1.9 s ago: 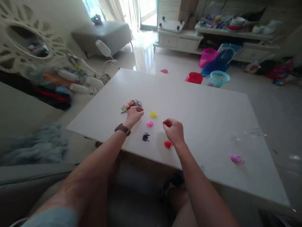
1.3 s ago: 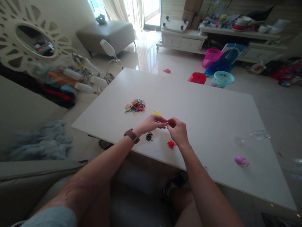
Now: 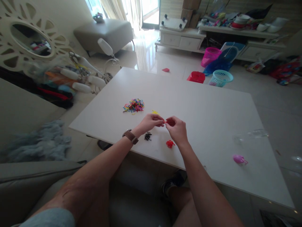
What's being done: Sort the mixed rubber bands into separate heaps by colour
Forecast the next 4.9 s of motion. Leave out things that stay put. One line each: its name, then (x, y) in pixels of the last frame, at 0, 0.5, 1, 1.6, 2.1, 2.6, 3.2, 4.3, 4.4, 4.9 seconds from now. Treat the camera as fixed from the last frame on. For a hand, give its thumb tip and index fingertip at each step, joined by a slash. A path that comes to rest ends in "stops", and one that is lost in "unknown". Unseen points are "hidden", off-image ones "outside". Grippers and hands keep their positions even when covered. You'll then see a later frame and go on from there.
red rubber band: (165, 122) (165, 123) (168, 131) (170, 139) hidden hidden hidden hidden hidden hidden
left hand: (166, 122)/(164, 122) (166, 123)/(165, 123) (166, 126)/(164, 126) (130, 113)/(131, 114) (130, 120)/(131, 116) (135, 118)/(133, 111) (132, 118)/(131, 112) stops
right hand: (166, 123)/(165, 122) (166, 123)/(164, 124) (171, 132)/(167, 132) (173, 141)/(170, 141) (173, 139)/(170, 140) (171, 137)/(170, 136) (171, 146)/(170, 149) (177, 212)/(170, 206) (174, 200)/(166, 198) (158, 142)/(155, 143)

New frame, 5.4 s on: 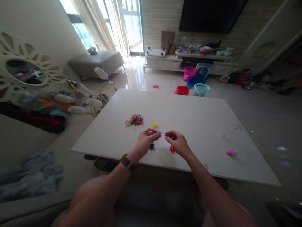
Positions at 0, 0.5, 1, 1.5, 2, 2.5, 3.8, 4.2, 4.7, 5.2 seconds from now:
blue rubber band: (160, 134) (162, 135) (162, 137) (177, 132) hidden hidden hidden hidden hidden hidden
pink rubber band: hidden (161, 135) (160, 137) (154, 133) hidden hidden hidden hidden hidden hidden
left hand: (159, 132)/(157, 132) (162, 135)/(160, 135) (163, 138)/(163, 137) (154, 135)/(155, 133) (135, 138)/(135, 134) (138, 136)/(137, 129) (139, 136)/(139, 129) (139, 136)/(138, 130) (138, 136)/(137, 130) (139, 134)/(139, 135)
right hand: (166, 136)/(164, 135) (162, 136)/(164, 137) (161, 138)/(161, 138) (177, 133)/(178, 133) (175, 133)/(175, 133) (173, 133)/(172, 132) (172, 135)/(171, 135) (171, 136)/(171, 136) stops

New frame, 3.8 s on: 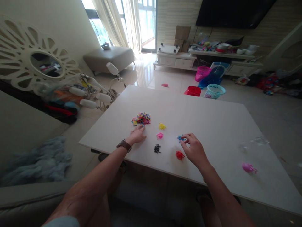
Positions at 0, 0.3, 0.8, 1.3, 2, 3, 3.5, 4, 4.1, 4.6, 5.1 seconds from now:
blue rubber band: hidden hidden hidden (143, 131) (168, 138) (171, 138) (174, 140) (182, 138) (184, 136) (184, 139) hidden
left hand: (145, 136)/(145, 128) (145, 136)/(144, 130) (144, 136)/(144, 130) (146, 135)/(146, 135) (170, 140)/(169, 139) (172, 139)/(170, 140) (174, 139)/(173, 141) (162, 126)/(161, 126) (162, 124)/(161, 125) (149, 124)/(150, 124) (131, 129)/(133, 127)
right hand: (182, 140)/(180, 140) (181, 141)/(180, 141) (179, 141)/(178, 142) (179, 142)/(178, 142) (170, 142)/(169, 141) (170, 140)/(171, 141) (174, 139)/(174, 142) (183, 139)/(182, 141) (184, 139)/(184, 141) (185, 140)/(185, 142) (182, 137)/(182, 137)

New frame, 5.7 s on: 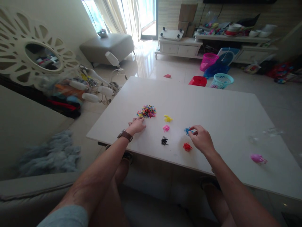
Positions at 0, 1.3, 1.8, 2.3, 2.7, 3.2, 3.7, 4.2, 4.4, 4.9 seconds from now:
yellow rubber band: hidden (176, 133) (179, 134) (177, 134) (169, 123) (168, 117) hidden hidden hidden hidden
black rubber band: hidden (174, 132) (168, 138) hidden hidden hidden hidden hidden hidden hidden
left hand: (144, 126)/(145, 120) (177, 135)/(174, 131) (165, 138)/(169, 137) (175, 135)/(175, 134) (169, 124)/(169, 123) (169, 118)/(167, 116) (157, 122)/(155, 118) (153, 124)/(151, 117) stops
right hand: (190, 132)/(189, 131) (178, 135)/(176, 135) (180, 134)/(179, 136) (180, 135)/(178, 137) (179, 135)/(179, 133) (185, 137)/(186, 137) (185, 138)/(184, 139) (182, 138)/(181, 140) stops

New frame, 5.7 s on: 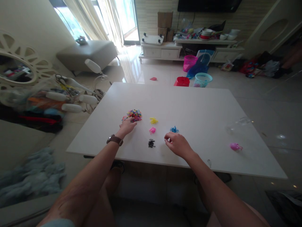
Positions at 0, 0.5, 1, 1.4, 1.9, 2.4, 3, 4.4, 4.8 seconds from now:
black rubber band: hidden hidden hidden hidden (159, 131) (160, 132) (160, 132) (162, 133) (152, 138)
left hand: (136, 123)/(135, 119) (136, 126)/(136, 121) (131, 120)/(132, 118) (138, 120)/(138, 119) (160, 134)/(159, 133) (161, 136)/(160, 131) (161, 137)/(162, 136) (163, 141)/(162, 136) (153, 140)/(153, 139)
right hand: (166, 140)/(166, 142) (166, 140)/(166, 142) (166, 141)/(166, 143) (166, 141)/(166, 143) (162, 136)/(161, 133) (164, 135)/(163, 137) (165, 134)/(163, 136) (162, 139)/(159, 139) (165, 139)/(161, 140)

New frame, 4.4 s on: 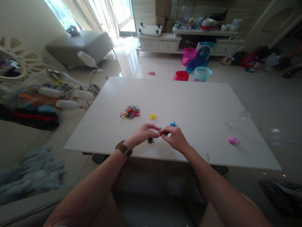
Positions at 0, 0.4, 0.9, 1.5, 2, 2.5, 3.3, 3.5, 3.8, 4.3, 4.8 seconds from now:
black rubber band: (161, 129) (151, 134) (151, 136) (151, 138) hidden hidden hidden hidden hidden hidden hidden
red rubber band: (159, 132) (160, 134) (160, 134) (160, 134) (160, 135) (161, 133) (162, 131) (163, 131) (164, 131) (173, 138) hidden
black rubber band: hidden hidden hidden hidden hidden (160, 132) (159, 131) (153, 132) (153, 137) hidden hidden
left hand: (162, 136)/(162, 132) (152, 136)/(152, 135) (149, 139)/(152, 137) (147, 142)/(151, 140) (160, 137)/(162, 136) (164, 134)/(161, 134) (159, 132)/(157, 132) (152, 133)/(152, 135) (151, 139)/(152, 140) (151, 137)/(151, 136) (148, 135)/(148, 132)
right hand: (162, 134)/(159, 135) (164, 135)/(160, 136) (164, 135)/(161, 136) (164, 135)/(161, 136) (163, 136)/(161, 137) (162, 137)/(160, 135) (165, 132)/(164, 133) (166, 132)/(165, 133) (166, 132)/(166, 134) (176, 138)/(173, 139) (177, 138)/(173, 138)

